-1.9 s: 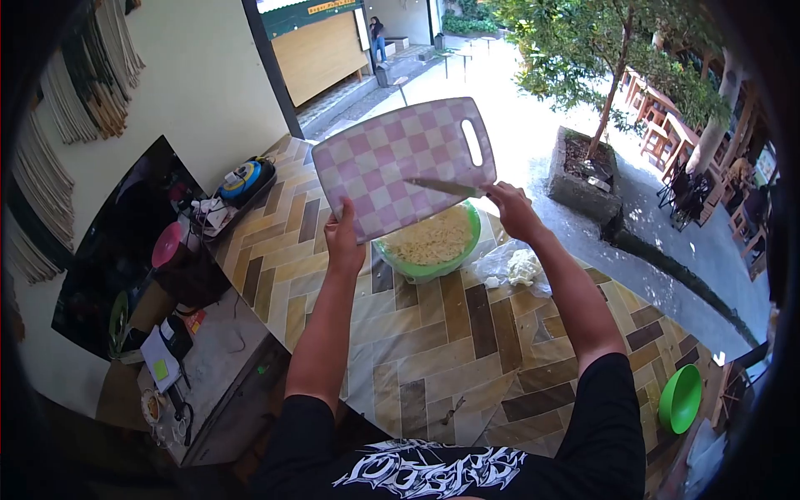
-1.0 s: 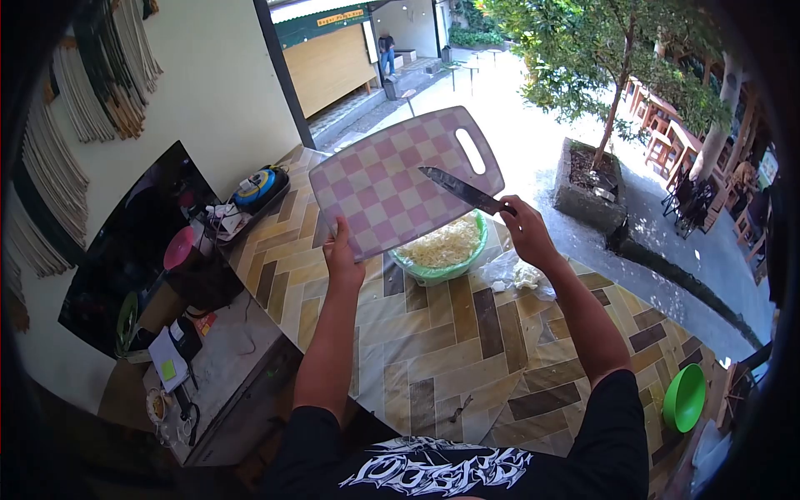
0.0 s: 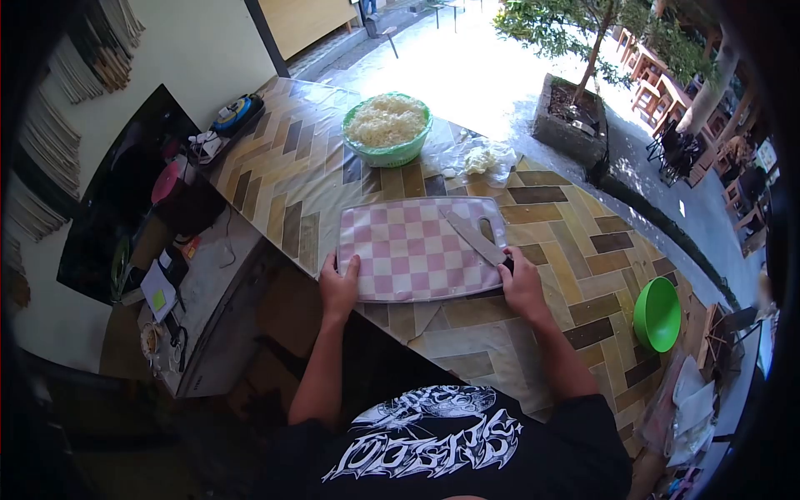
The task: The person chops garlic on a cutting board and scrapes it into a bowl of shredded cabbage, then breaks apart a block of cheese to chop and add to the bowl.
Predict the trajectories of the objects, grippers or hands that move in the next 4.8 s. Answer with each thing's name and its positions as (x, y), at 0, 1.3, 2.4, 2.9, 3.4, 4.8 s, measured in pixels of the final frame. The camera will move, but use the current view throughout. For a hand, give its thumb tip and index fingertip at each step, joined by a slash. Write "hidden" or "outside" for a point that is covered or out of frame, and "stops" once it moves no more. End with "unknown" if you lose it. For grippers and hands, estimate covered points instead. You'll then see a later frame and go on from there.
large pale cabbage chunk: (481, 160) (480, 160) (448, 255) (448, 255) (445, 263) (438, 267)
left hand: (357, 257)/(345, 250) (410, 258)/(403, 237) (435, 272)/(438, 238) (442, 271)/(435, 244) (437, 280)/(442, 249) (437, 269)/(429, 249)
right hand: (500, 266)/(506, 250) (478, 169)/(472, 152) (464, 272)/(450, 248) (457, 277)/(458, 252) (457, 273)/(462, 256) (450, 270)/(454, 263)

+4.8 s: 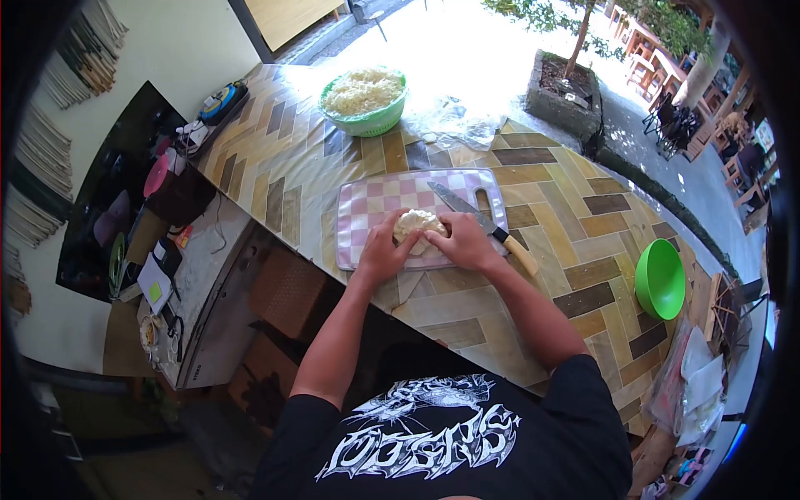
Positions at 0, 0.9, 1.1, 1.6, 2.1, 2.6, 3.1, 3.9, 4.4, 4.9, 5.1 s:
kitchen knife with wooden handle: (482, 222) (482, 222) (482, 222) (482, 222) (482, 222) (482, 222) (482, 222) (472, 206) (455, 220) (432, 227) (430, 227)
large pale cabbage chunk: (418, 229) (405, 223) (403, 222) (402, 221) (384, 199) (438, 172) (461, 120) (461, 127) stops
small pale cabbage piece: hidden hidden hidden hidden (430, 215) (437, 206) (435, 205) (411, 204) (417, 210) (407, 210) (408, 208)
left hand: (418, 231)/(408, 212) (413, 224)/(398, 208) (412, 222)/(397, 207) (408, 218)/(397, 212) (382, 207)/(372, 192) (429, 191)/(423, 156) (441, 224)/(434, 194) (417, 218)/(410, 195) (422, 220)/(423, 205) (415, 217)/(415, 212) (414, 216)/(413, 212)
right hand: (431, 232)/(436, 225) (416, 232)/(422, 228) (412, 232)/(420, 228) (422, 241)/(424, 231) (421, 226)/(431, 197) (449, 162)/(445, 150) (459, 122)/(467, 107) (486, 221)/(489, 194) (463, 241)/(463, 219) (457, 262)/(439, 227) (456, 267)/(438, 230)

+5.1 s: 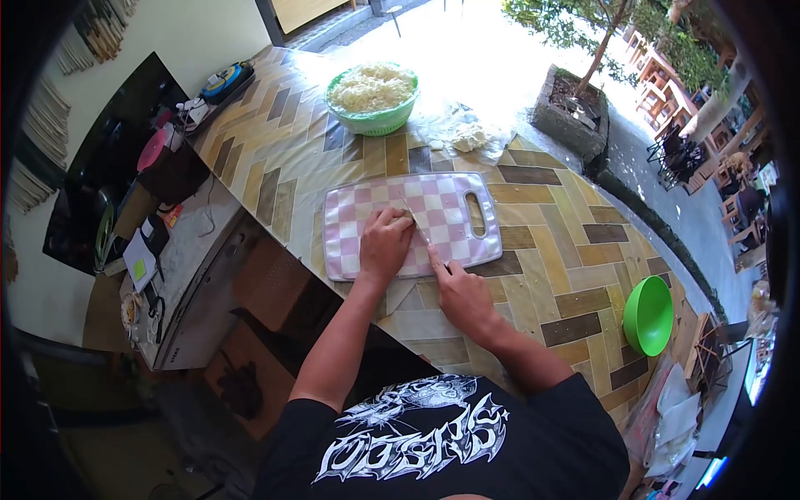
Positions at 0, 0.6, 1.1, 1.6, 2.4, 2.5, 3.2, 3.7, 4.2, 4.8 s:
kitchen knife with wooden handle: (426, 241) (422, 230) (419, 229) (418, 220) (421, 222) (419, 226) (415, 226) (450, 229) (422, 233) (417, 232)
right hand: (447, 284)/(434, 244) (440, 268)/(429, 234) (429, 267)/(424, 234) (433, 256)/(428, 222) (437, 264)/(432, 227) (434, 267)/(430, 234) (429, 264)/(423, 231) (456, 269)/(457, 235) (437, 276)/(432, 239) (427, 270)/(424, 236)

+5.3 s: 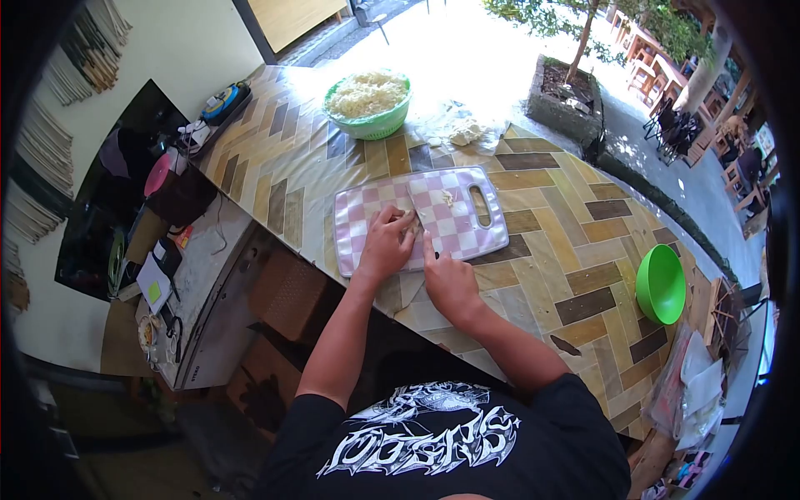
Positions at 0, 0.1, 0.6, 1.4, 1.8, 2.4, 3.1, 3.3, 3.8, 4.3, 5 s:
right hand: (436, 265)/(431, 233) (438, 263)/(432, 229) (442, 258)/(432, 223) (438, 255)/(430, 221) (437, 256)/(429, 222) (441, 265)/(429, 227) (439, 248)/(430, 215) (437, 253)/(428, 224) (439, 248)/(429, 216) (442, 255)/(428, 220) (435, 246)/(427, 215)

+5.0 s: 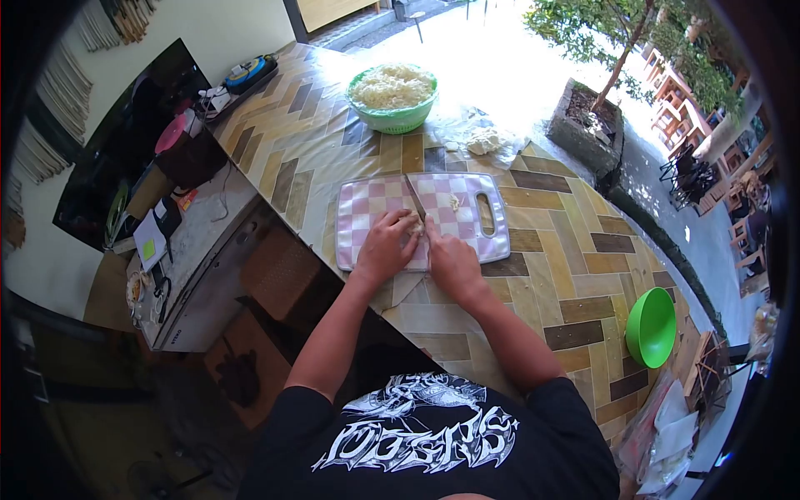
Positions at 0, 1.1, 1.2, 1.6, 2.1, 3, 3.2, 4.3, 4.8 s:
kitchen knife with wooden handle: (422, 216) (423, 237) (422, 234) (424, 231) (424, 231) (421, 225) (422, 224) (443, 240) (421, 237)
right hand: (435, 250)/(432, 218) (442, 280)/(430, 244) (442, 275)/(430, 240) (443, 272)/(431, 238) (441, 274)/(431, 239) (440, 266)/(429, 233) (437, 261)/(428, 228) (452, 274)/(452, 241) (436, 282)/(430, 245)

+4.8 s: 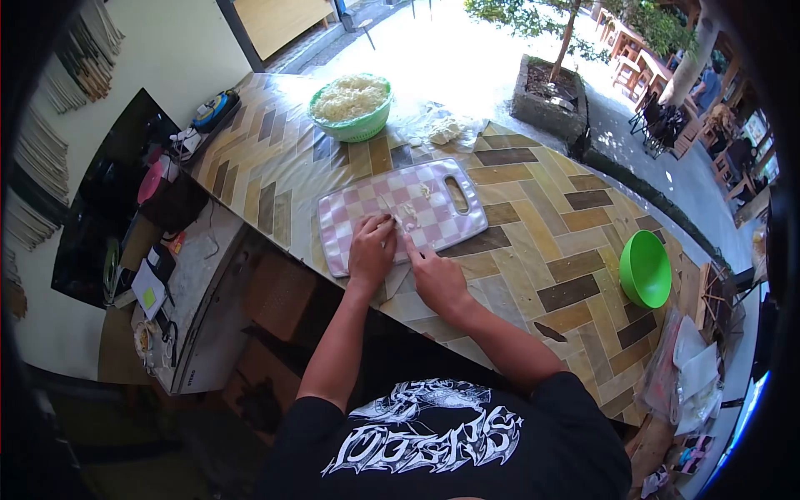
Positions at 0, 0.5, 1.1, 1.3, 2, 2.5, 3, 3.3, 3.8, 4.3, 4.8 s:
kitchen knife with wooden handle: (400, 229) (397, 220) (397, 218) (395, 214) (395, 219) (397, 212) (396, 213) (394, 210) (404, 214) (397, 212) (394, 223)
right hand: (423, 267)/(410, 235) (420, 254)/(406, 224) (413, 254)/(406, 223) (407, 253)/(404, 222) (405, 260)/(404, 230) (408, 247)/(408, 216) (411, 246)/(405, 215) (409, 248)/(404, 216) (424, 250)/(414, 218) (418, 249)/(410, 217) (418, 259)/(403, 226)

